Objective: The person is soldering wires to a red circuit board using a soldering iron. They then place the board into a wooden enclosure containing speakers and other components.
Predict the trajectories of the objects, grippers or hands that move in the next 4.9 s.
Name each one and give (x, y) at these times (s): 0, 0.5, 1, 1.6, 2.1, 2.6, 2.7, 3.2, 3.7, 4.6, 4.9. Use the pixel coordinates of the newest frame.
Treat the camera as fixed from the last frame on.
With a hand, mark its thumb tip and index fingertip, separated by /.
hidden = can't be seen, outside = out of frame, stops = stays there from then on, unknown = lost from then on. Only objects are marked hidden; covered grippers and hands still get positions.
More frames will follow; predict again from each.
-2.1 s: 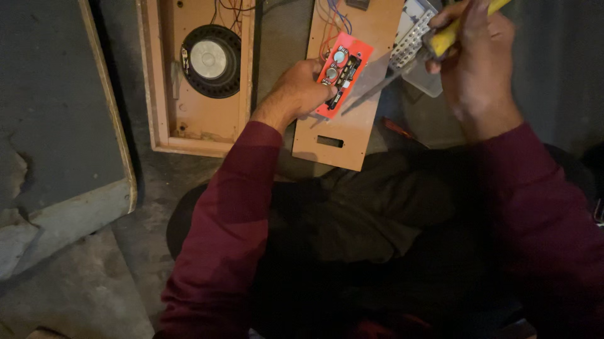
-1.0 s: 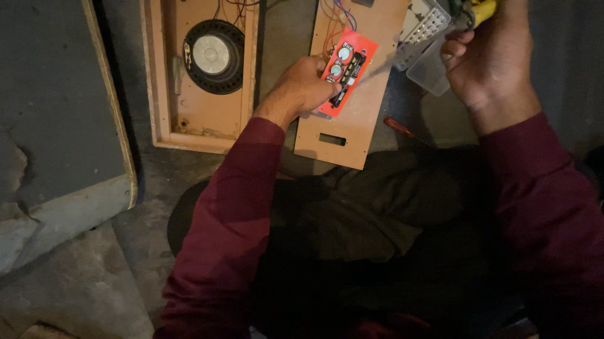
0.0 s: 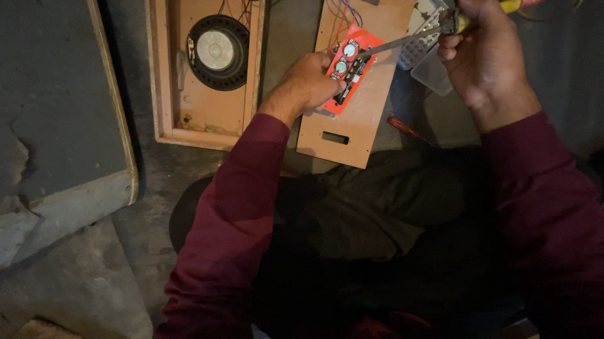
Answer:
yellow-handled soldering iron: (453, 24) (454, 25) (459, 22) (459, 18) (457, 17) (452, 18) (452, 18) (451, 20) (450, 24) (445, 27) (442, 31)
right hand: (471, 2)/(463, 5) (469, 1)/(465, 18) (476, 3)/outside outside/(474, 6) outside/(468, 4) outside/(462, 3) (475, 1)/(462, 6) outside/(461, 4) (467, 9)/(464, 3) (453, 2)/(456, 12) (451, 8)/(463, 10)

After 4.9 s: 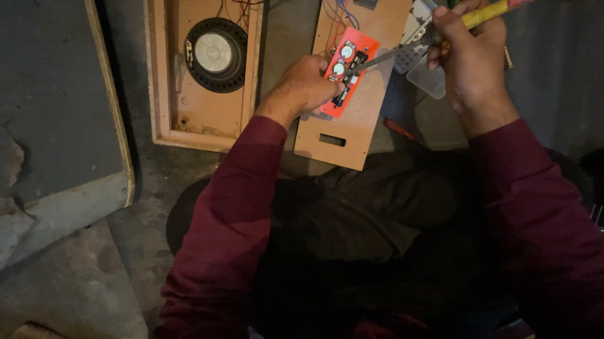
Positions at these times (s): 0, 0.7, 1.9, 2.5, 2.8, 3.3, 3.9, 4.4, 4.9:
yellow-handled soldering iron: (436, 35) (434, 34) (443, 25) (441, 26) (435, 30) (437, 29) (436, 30) (431, 33) (450, 20)
right hand: (445, 12)/(456, 14) (445, 16)/(454, 22) (460, 2)/(457, 6) (457, 4)/(457, 1) (450, 7)/(449, 8) (451, 6)/(453, 8) (445, 10)/(444, 19) (441, 14)/(446, 24) outside/(466, 1)

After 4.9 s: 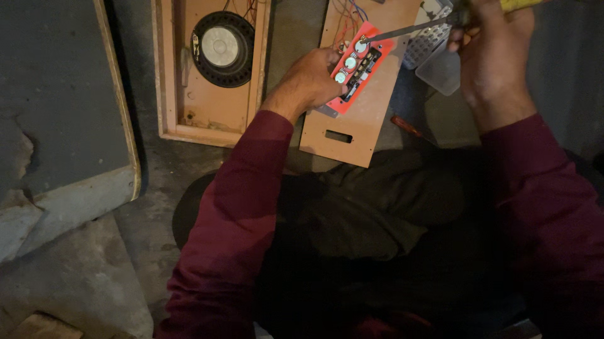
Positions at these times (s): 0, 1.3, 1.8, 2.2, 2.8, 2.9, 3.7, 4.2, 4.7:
red circuit board panel: (360, 67) (367, 83) (375, 80) (368, 75) (367, 78) stops
yellow-handled soldering iron: (459, 17) (462, 43) (438, 49) (436, 48) (434, 51) (432, 51) stops
left hand: (343, 92)/(337, 65) (349, 104)/(352, 85) (342, 104)/(350, 77) (332, 74)/(331, 62) (342, 47)/(336, 43) (347, 45)/(351, 35) (362, 36)/(364, 30) (365, 46)/(362, 40) (358, 49)/(357, 42)
right hand: outside (483, 12)/(476, 12) (400, 51)/(403, 45) (403, 51)/(404, 48) (402, 52)/(402, 48) (401, 53)/(401, 51) stops

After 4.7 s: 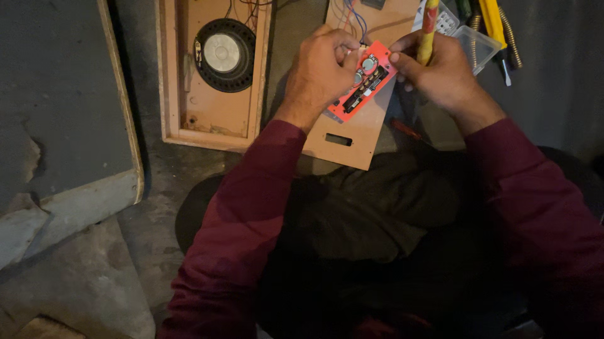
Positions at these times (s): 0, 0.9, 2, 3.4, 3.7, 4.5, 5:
yellow-handled soldering iron: (425, 55) (423, 57) (421, 58) (415, 59) (414, 60) (441, 49) (471, 24)
left hand: (355, 52)/(354, 46) (362, 55)/(361, 48) (359, 55)/(358, 47) (358, 56)/(353, 53) (356, 60)/(359, 47) (348, 65)/(359, 52) (344, 60)/(353, 51)
right hand: (393, 57)/(395, 53) (393, 59)/(393, 56) (390, 59)/(391, 56) (386, 60)/(388, 56) (385, 64)/(387, 58) (445, 14)/(431, 34) outside/(484, 23)

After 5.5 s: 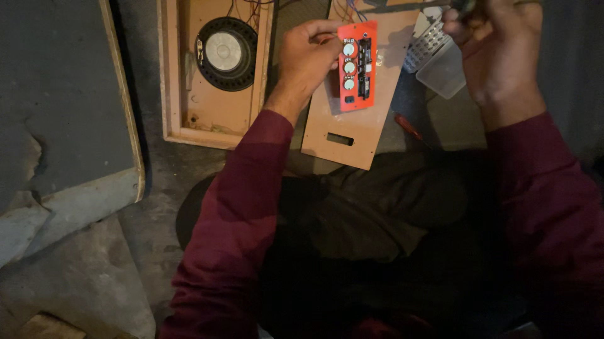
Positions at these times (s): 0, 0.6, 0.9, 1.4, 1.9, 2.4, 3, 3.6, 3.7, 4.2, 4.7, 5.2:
yellow-handled soldering iron: (461, 4) (443, 17) (445, 16) (445, 16) (451, 11) (447, 15) (450, 15) (447, 16) (447, 15) (459, 8) (450, 13) (447, 15)
right hand: outside/(472, 6) outside/(452, 3) outside/(450, 1) outside/(450, 1) outside outside/(451, 2) outside outside outside outside outside/(450, 1) outside/(448, 3)

